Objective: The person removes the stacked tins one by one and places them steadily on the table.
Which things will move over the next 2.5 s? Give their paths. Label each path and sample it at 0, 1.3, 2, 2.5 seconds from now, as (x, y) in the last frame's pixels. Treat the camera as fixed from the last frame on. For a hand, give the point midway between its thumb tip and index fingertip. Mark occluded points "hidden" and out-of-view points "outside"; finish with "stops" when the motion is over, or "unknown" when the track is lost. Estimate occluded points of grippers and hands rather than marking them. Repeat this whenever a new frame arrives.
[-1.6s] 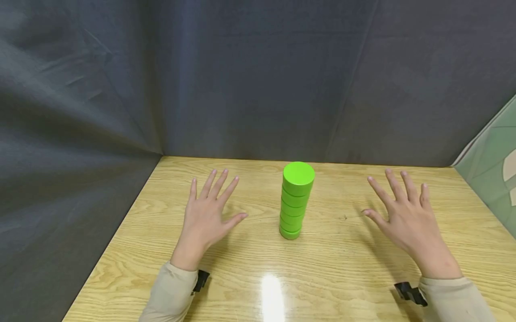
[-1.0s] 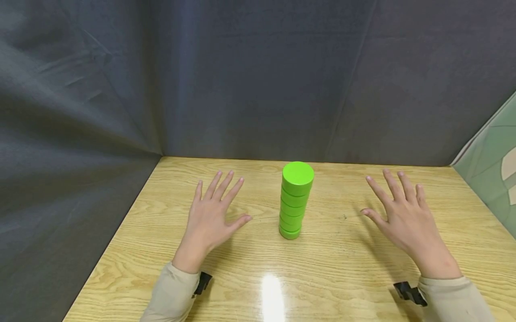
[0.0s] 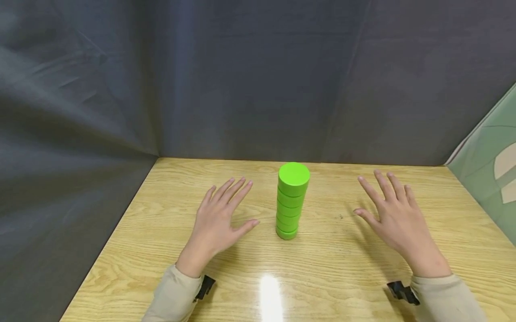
left hand: (261, 200) (290, 191) (297, 190) (299, 191)
right hand: (362, 194) (360, 194) (357, 194) (348, 194)

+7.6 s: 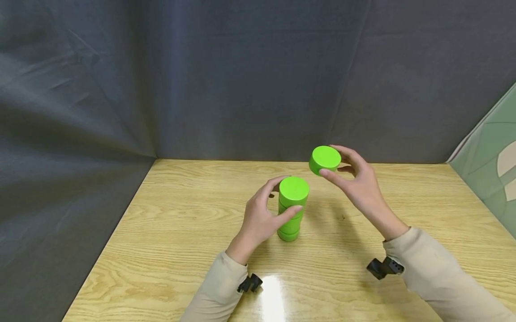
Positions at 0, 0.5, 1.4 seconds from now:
round green tin: (324, 160) (321, 165) (318, 175)
right hand: (331, 159) (328, 163) (325, 173)

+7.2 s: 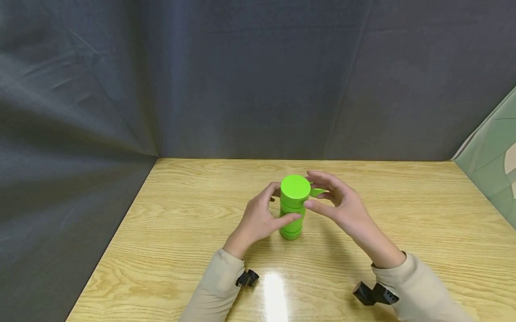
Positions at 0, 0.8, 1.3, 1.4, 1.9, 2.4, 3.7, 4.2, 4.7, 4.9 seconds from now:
round green tin: (295, 190) (294, 190) (296, 190) (297, 190) (299, 190) (309, 186) (335, 178) (337, 179) stops
right hand: (313, 188) (302, 190) (302, 189) (303, 189) (305, 187) (315, 185) (342, 178) (346, 177) stops

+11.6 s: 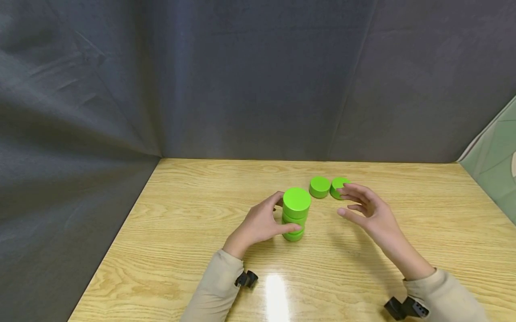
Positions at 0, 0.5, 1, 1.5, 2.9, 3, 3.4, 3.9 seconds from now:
right hand: (346, 198) (335, 201) (324, 202) (313, 201) (305, 200) (305, 200) (306, 199) (310, 197)

